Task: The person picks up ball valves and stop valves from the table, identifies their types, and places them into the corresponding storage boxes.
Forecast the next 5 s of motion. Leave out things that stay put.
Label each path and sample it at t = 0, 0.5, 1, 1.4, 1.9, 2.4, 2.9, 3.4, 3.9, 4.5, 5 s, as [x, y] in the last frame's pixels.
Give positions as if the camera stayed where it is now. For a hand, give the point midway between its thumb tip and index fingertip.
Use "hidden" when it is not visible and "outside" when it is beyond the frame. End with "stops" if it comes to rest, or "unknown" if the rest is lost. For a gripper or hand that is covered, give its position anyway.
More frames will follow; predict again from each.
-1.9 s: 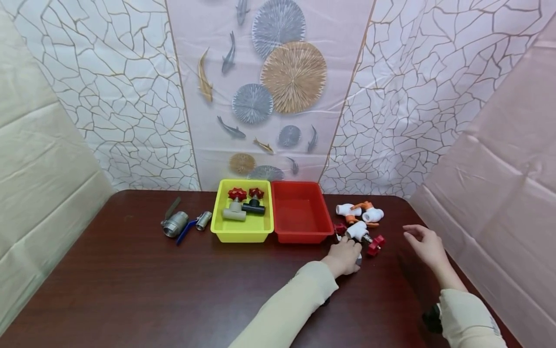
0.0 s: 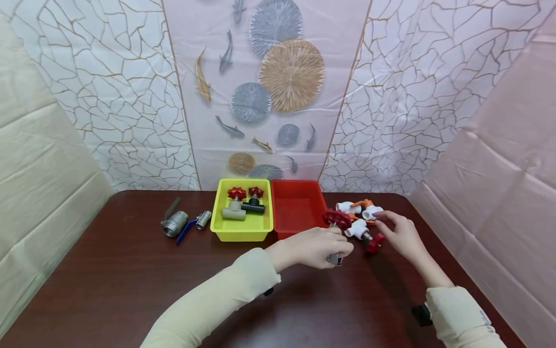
steel stop valve with red handwheel: [335, 240] [309, 245] [274, 252] [260, 261] [248, 252] [252, 227] [247, 206] [246, 198] [241, 200] [233, 205] [233, 208]
left hand: [343, 260] [316, 265] [284, 274] [269, 284] [260, 275] [264, 246] [266, 223] [265, 212] [260, 214] [248, 219] [247, 221]
right hand: [378, 218] [351, 226] [315, 229] [311, 230] [278, 224] [274, 210] [272, 213] stops

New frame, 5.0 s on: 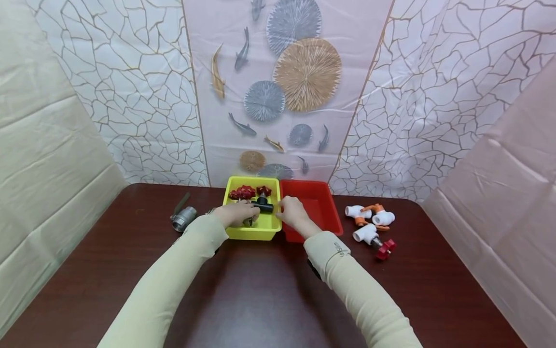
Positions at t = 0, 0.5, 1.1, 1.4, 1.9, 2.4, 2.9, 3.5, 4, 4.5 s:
left hand: [256, 220] [257, 221] [256, 221] [257, 221] [257, 221] [260, 219] [257, 221] [240, 213] [228, 208] [228, 209]
right hand: [284, 215] [283, 215] [284, 215] [284, 214] [281, 210] [281, 209] [289, 200] [324, 200] [349, 209] [364, 227]

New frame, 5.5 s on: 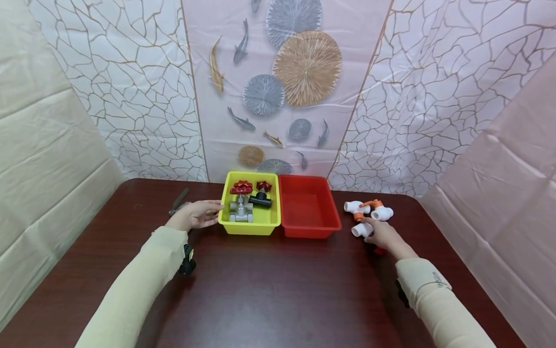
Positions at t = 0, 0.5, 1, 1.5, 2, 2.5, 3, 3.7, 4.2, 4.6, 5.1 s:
white plastic stop valve with red knob: [370, 236] [370, 235] [370, 236] [372, 234] [368, 223] [354, 212] [336, 204] [293, 197] [268, 192] [260, 196] [260, 204]
right hand: [368, 228] [368, 228] [368, 229] [369, 226] [365, 216] [353, 205] [337, 195] [294, 187] [274, 183] [264, 189] [264, 198]

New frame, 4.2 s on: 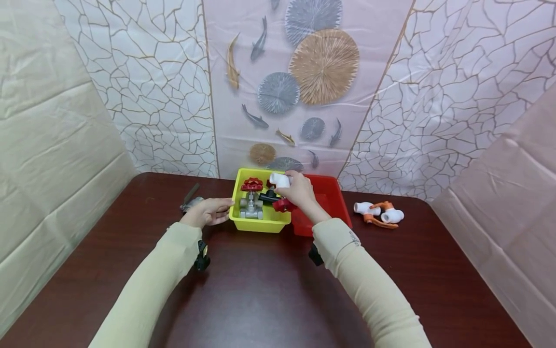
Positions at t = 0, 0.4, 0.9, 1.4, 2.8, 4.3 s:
white plastic stop valve with red knob: [281, 190] [272, 194] [271, 202] stops
right hand: [285, 182] [276, 187] [276, 196] [279, 199] [276, 202] [288, 206]

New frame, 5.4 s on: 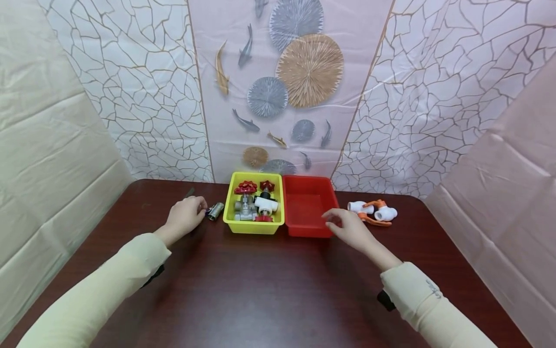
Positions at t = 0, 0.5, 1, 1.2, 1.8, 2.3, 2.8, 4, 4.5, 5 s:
small steel ball valve with blue lever: [213, 213] [213, 213] [215, 210] hidden hidden hidden [214, 213] [233, 245] [271, 234] [296, 206]
left hand: [212, 209] [220, 207] [229, 204] [230, 204] [230, 209] [229, 209] [225, 213] [249, 246] [282, 233] [306, 208]
right hand: [329, 219] [353, 215] [359, 219] [359, 220] [357, 221] [355, 222] [356, 221] [345, 218] stops

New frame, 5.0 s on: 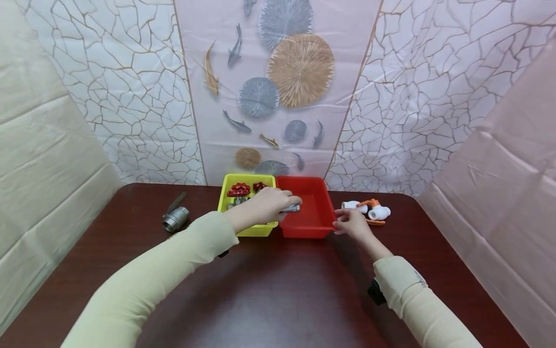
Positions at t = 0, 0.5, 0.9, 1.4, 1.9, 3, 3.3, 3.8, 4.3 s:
small steel ball valve with blue lever: [289, 208] [297, 199] [300, 192] [306, 202] [304, 208] [303, 214] stops
left hand: [299, 210] [310, 204] [315, 200] [322, 208] [320, 213] [316, 214] [317, 214] [312, 215] [299, 209]

